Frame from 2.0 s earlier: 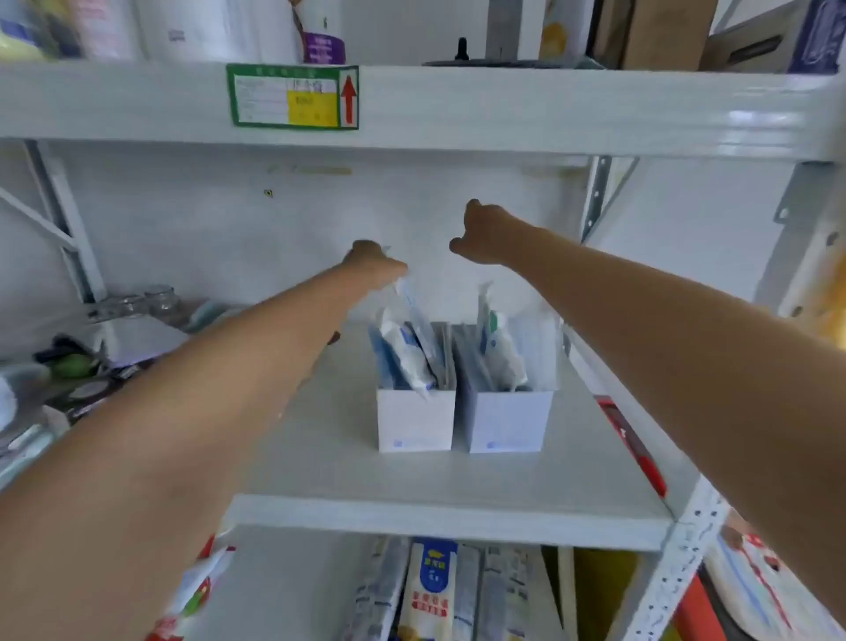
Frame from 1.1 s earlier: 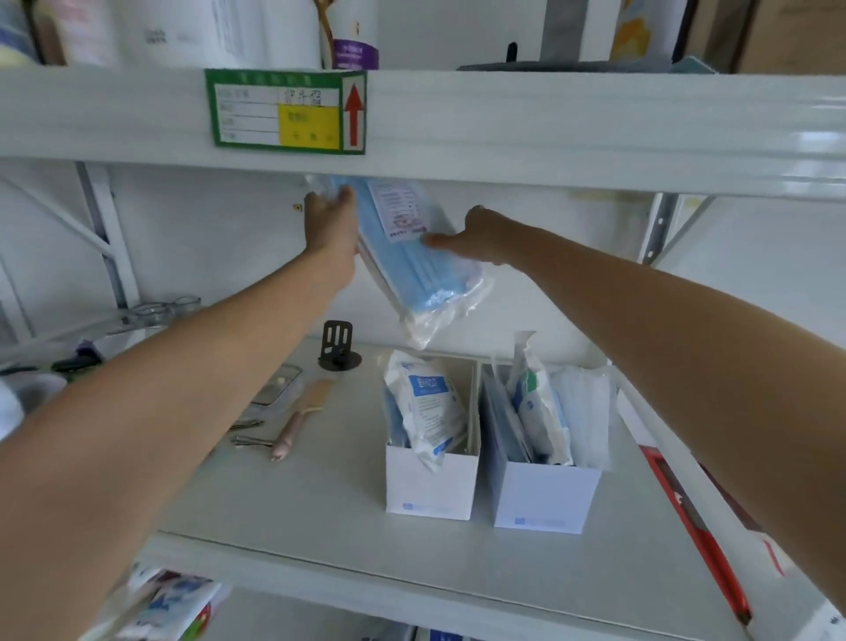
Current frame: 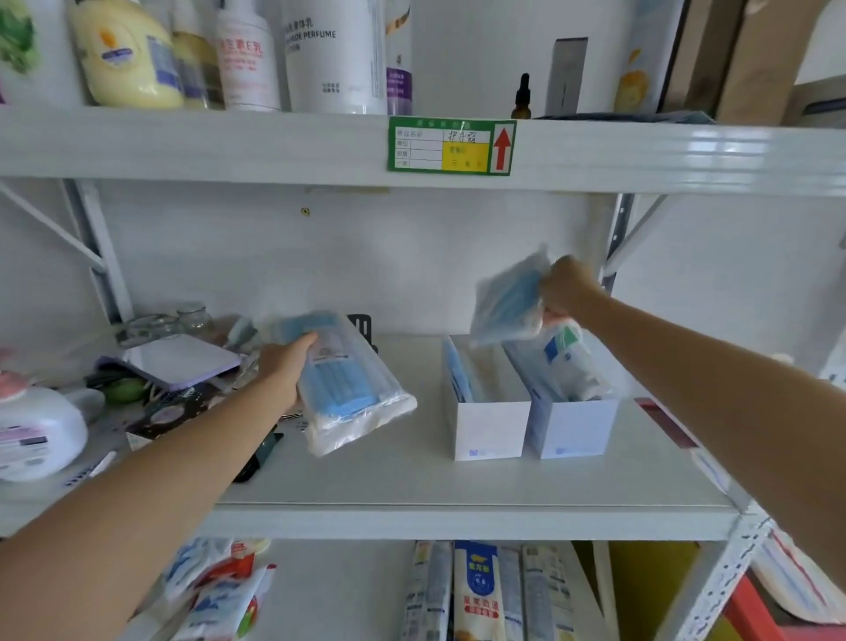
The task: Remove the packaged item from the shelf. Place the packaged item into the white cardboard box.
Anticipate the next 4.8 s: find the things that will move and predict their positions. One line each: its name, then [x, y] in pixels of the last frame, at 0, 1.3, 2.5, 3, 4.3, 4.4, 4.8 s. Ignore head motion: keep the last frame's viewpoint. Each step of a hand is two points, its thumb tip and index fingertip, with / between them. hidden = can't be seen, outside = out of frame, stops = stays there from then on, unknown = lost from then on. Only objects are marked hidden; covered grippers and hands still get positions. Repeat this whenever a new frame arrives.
large clear pack of blue masks: [341, 379] [408, 423] [417, 444] stops
small printed pack of blue masks: [510, 299] hidden [500, 242] [368, 333] [415, 396] stops
bunch of wrapped blue masks: [457, 373] [457, 373] [457, 373] [457, 373] [477, 369] [481, 370] [481, 352]
left hand: [319, 329]/[310, 348] [402, 387]/[376, 386] [466, 195]/[515, 213] [371, 338]/[366, 332] [419, 340]/[410, 357] [431, 341]/[426, 358] [463, 329]/[466, 364]
right hand: [538, 293]/[541, 298] [516, 265]/[527, 267] [547, 276]/[515, 275] [524, 270]/[510, 273] [487, 360]/[491, 366] [485, 361]/[494, 361] [498, 350]/[497, 361]

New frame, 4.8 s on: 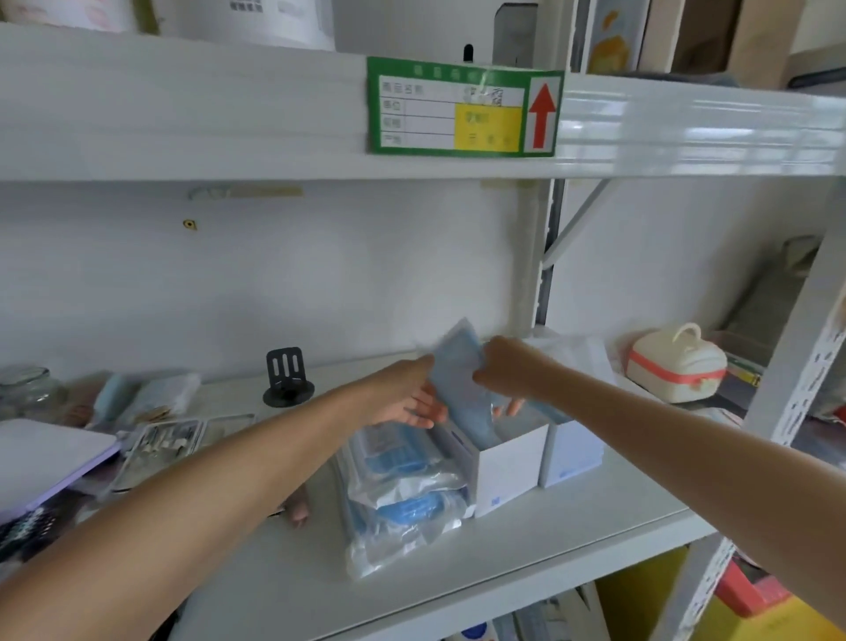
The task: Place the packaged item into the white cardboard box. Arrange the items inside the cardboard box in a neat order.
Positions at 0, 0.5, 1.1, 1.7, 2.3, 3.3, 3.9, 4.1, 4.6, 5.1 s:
bunch of wrapped blue masks: [461, 381] [445, 400] [451, 409] [452, 413] [482, 265] [629, 285] [601, 277] [597, 321] [537, 356] [555, 385]
bunch of wrapped white masks: [575, 357] [575, 357] [575, 357] [575, 357] [575, 357] [575, 357] [537, 363] [545, 365] [552, 375] [576, 397]
left hand: [435, 355]/[445, 397] [434, 386]/[443, 397] [432, 391]/[439, 396] [457, 400]/[431, 395] [489, 276]/[487, 277] [608, 330]/[584, 376] [601, 400]/[575, 406] [630, 406]/[584, 414] [617, 406]/[596, 431] [583, 351]/[557, 387]
right hand: [484, 376]/[483, 388] [475, 432]/[474, 427] [498, 408]/[491, 409] [486, 401]/[483, 401] [518, 338]/[509, 268] [639, 308]/[640, 301] [609, 292]/[653, 283] [587, 323]/[643, 310] [567, 348]/[561, 354] [593, 405]/[562, 368]

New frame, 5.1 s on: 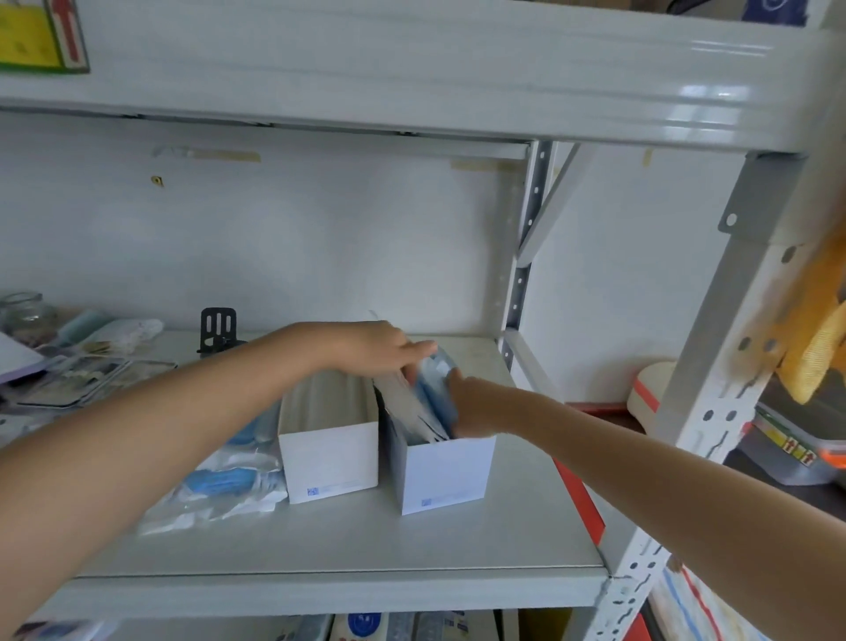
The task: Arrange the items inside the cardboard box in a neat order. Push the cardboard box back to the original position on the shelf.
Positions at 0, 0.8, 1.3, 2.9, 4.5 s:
bunch of wrapped blue masks: [436, 390] [455, 395] [436, 405] stops
bunch of wrapped white masks: [403, 403] [397, 377] [333, 288] [307, 272] hidden
left hand: [437, 353]/[412, 389] [379, 359]/[377, 353] [296, 281]/[305, 270] [302, 337]/[318, 256] unknown
right hand: [455, 419]/[448, 372] [433, 338]/[424, 338] [379, 278]/[380, 311] [307, 295]/[297, 281] unknown

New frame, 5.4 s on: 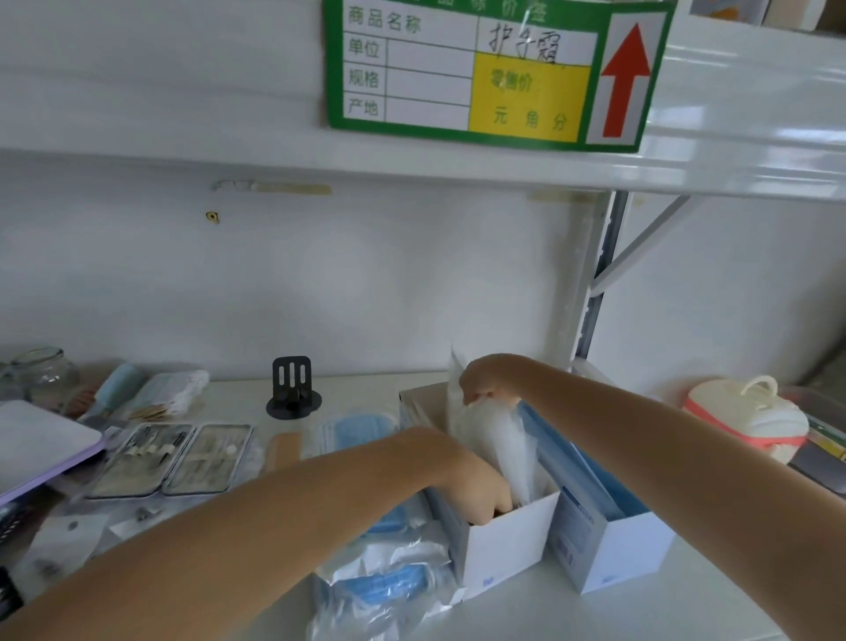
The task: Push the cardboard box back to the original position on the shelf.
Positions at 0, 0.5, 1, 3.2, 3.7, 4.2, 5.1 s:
bunch of wrapped blue masks: [595, 469] [595, 469] [595, 469] [600, 444] [562, 443] [545, 430] [545, 430]
bunch of wrapped white masks: hidden hidden [498, 462] [468, 454] stops
white cardboard box: [492, 522] [492, 522] [492, 522] [492, 522] [492, 522] [492, 522] [483, 541]
bluish-white cardboard box: [608, 526] [608, 526] [608, 526] [608, 526] [608, 526] [607, 497] [573, 516]

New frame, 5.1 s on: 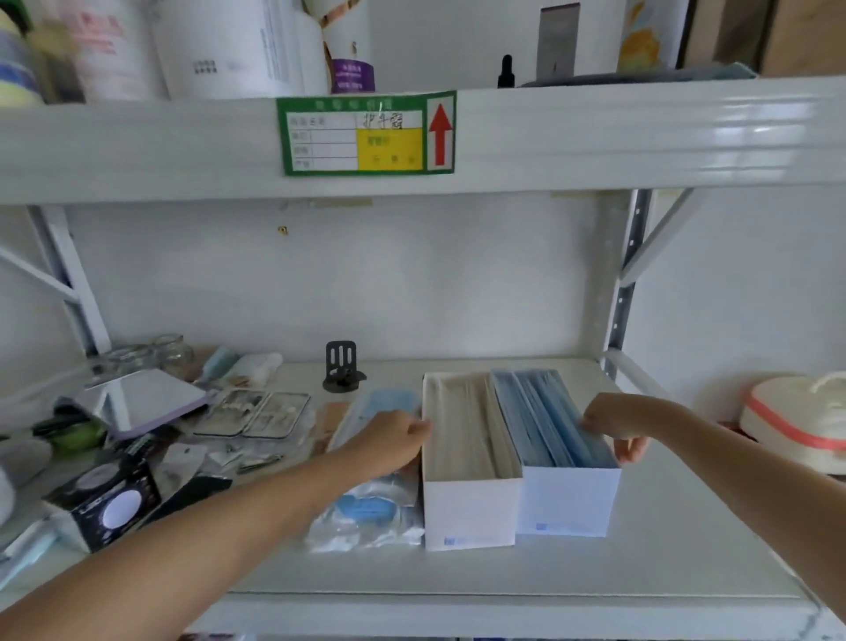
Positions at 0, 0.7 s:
large clear pack of blue masks: [364, 513] [379, 520]
small printed pack of blue masks: [374, 436] [379, 459]
left hand: [427, 423]/[414, 451] [366, 543]/[355, 440]
right hand: [586, 426]/[597, 433] [374, 401]/[384, 391]

